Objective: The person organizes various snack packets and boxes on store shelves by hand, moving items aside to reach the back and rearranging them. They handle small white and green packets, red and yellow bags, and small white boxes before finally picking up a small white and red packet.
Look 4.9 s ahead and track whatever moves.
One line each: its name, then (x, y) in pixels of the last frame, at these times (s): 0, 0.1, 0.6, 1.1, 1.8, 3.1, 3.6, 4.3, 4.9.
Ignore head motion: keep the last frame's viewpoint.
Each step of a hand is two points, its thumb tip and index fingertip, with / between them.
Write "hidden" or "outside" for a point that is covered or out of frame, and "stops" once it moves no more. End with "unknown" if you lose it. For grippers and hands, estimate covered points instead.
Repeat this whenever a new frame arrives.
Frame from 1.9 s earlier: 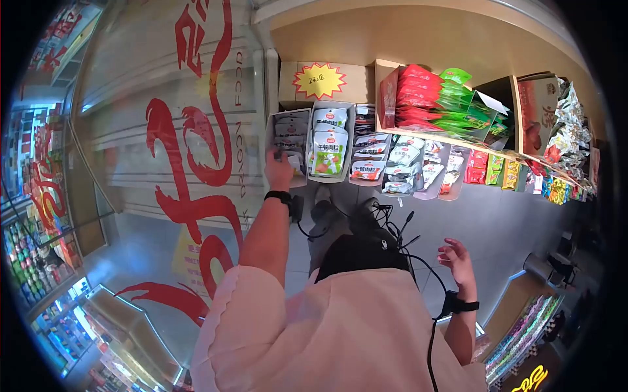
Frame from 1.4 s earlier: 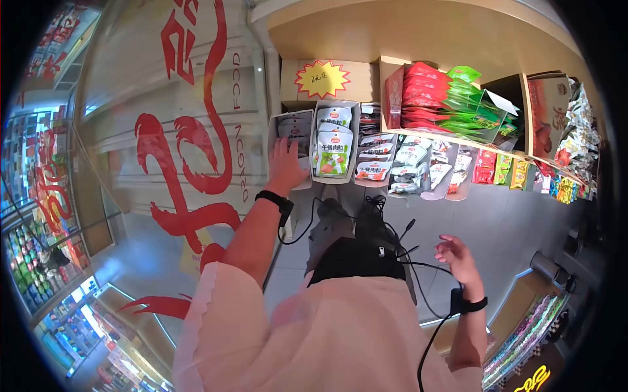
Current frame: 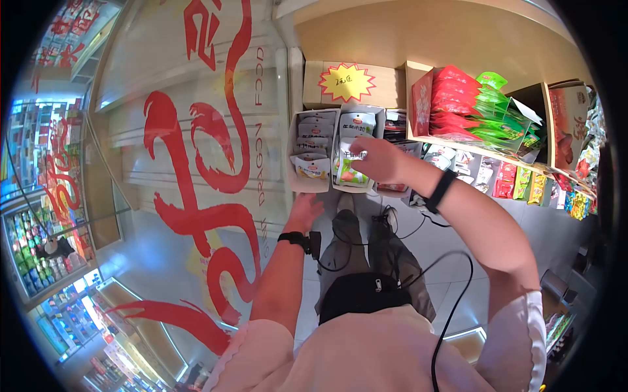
left hand: (312, 193)/(310, 188) (313, 192)/(311, 187) (313, 190)/(311, 186) (317, 181)/(317, 185) (303, 160)/(312, 160) stops
right hand: (356, 166)/(352, 149) (336, 154)/(332, 141) (313, 166)/(312, 159) (308, 146)/(309, 143) (305, 136)/(307, 127) (308, 137)/(308, 132) (308, 137)/(310, 133) (307, 136)/(307, 132) (307, 146)/(311, 132)

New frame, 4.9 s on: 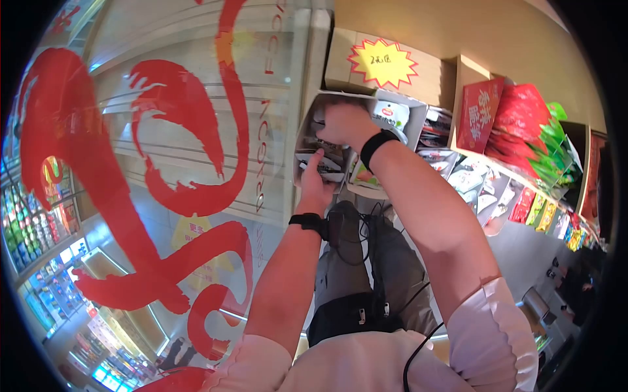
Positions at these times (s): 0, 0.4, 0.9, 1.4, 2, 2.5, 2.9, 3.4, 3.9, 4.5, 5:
bunch of white and yellow snack packets: (326, 145) (323, 144) (319, 134) (332, 108) (332, 111) (335, 115) stops
left hand: (319, 151)/(322, 150) (288, 150)/(314, 138) (282, 144)/(311, 126) (302, 103)/(336, 95) (299, 119)/(325, 117) (310, 126)/(331, 131) (312, 143)/(317, 146) (336, 202)/(338, 205) (367, 281)/(366, 276) (388, 193)/(378, 163) (393, 165)/(389, 127)
right hand: (324, 135)/(331, 117) (313, 119)/(328, 109) (308, 121)/(320, 97) (337, 96)/(341, 81) (343, 100)/(347, 90) (388, 126)/(386, 116) (464, 209)/(465, 193) (499, 282)/(502, 270) (485, 308)/(486, 301) (456, 338)/(451, 335) (441, 348)/(438, 344)

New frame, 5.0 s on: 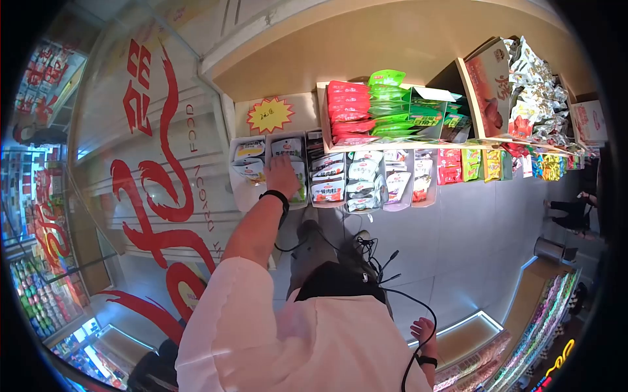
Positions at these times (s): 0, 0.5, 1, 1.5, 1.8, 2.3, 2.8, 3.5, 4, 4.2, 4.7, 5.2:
left hand: (295, 181)/(285, 156) (303, 175)/(293, 156) (340, 203)/(332, 180) (340, 194)/(330, 168) (339, 186)/(330, 162) (314, 161)/(316, 143) (319, 166)/(316, 146) (318, 196)/(313, 186) (275, 262)/(271, 259) (293, 276)/(290, 273) (303, 283)/(298, 278) (306, 287)/(301, 283)
right hand: (421, 320)/(420, 318) (430, 318)/(428, 317) (436, 313)/(434, 311) (438, 316)/(436, 315) (431, 321)/(429, 320) (426, 324)/(424, 323) (437, 312)/(434, 310) (462, 197)/(464, 183) (435, 119)/(439, 94) (439, 112)/(437, 105) (418, 111)/(420, 104) (410, 109)/(407, 108)

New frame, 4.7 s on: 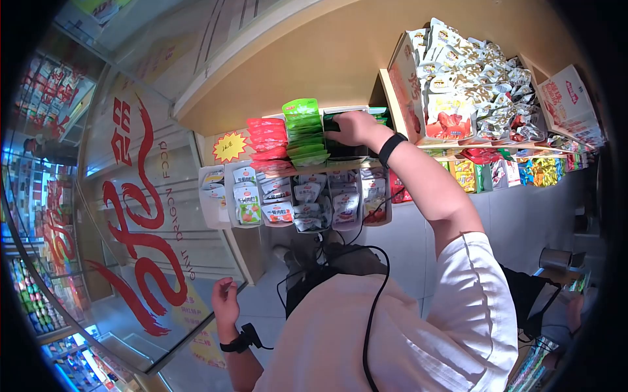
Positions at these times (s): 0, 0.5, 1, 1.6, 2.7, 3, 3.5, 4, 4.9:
left hand: (233, 284)/(230, 280) (235, 288)/(232, 285) (240, 290)/(237, 286) (245, 286)/(241, 283) (320, 175)/(306, 142) (321, 167)/(314, 138) (310, 155)/(297, 115) (310, 157)/(295, 115) (323, 147)/(302, 93)
right hand: (328, 132)/(337, 125) (320, 131)/(330, 130) (322, 136)/(334, 142) (349, 168)/(348, 154) (400, 213)/(401, 204) (433, 238)/(433, 235) (435, 246)/(435, 242) (433, 250)/(434, 246) (428, 263)/(429, 259)

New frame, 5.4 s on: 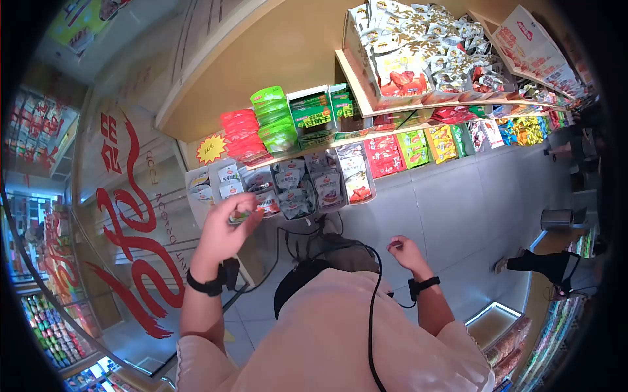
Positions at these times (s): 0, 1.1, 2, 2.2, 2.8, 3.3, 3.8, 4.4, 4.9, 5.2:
left hand: (257, 217)/(254, 199) (263, 314)/(259, 310) (255, 309)/(252, 306) (256, 307)/(253, 304) (261, 309)/(258, 306) (260, 307)/(256, 302) (244, 306)/(241, 302) (250, 300)/(246, 292) (301, 306)/(290, 295) (369, 287)/(359, 281)
right hand: (389, 248)/(392, 242) (310, 152)/(312, 144) (325, 149)/(325, 150) (327, 149)/(328, 151) (324, 151)/(322, 146) (316, 159)/(320, 154) (337, 193)/(333, 188) (406, 269)/(405, 271) (433, 275)/(430, 274) (470, 293)/(467, 292)

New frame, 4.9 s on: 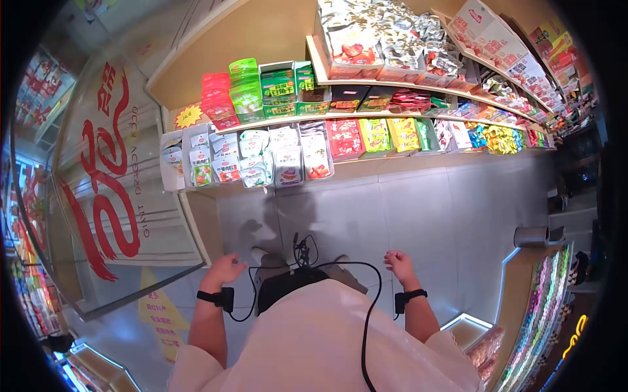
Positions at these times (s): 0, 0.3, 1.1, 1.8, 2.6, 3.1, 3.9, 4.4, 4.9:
left hand: (245, 265)/(237, 255) (316, 252)/(307, 246) (345, 168)/(342, 163) (346, 147)/(343, 141) (344, 151)/(341, 152) (344, 141)/(345, 131) (352, 145)/(351, 138) (351, 142)/(353, 137) (344, 147)/(346, 141)
right hand: (389, 254)/(387, 254) (434, 285)/(430, 285) (441, 271)/(438, 273) (456, 263)/(452, 263) (451, 266)/(445, 267) (443, 284)/(437, 285) (437, 297)/(432, 296) (456, 283)/(450, 285) (438, 293)/(432, 295)

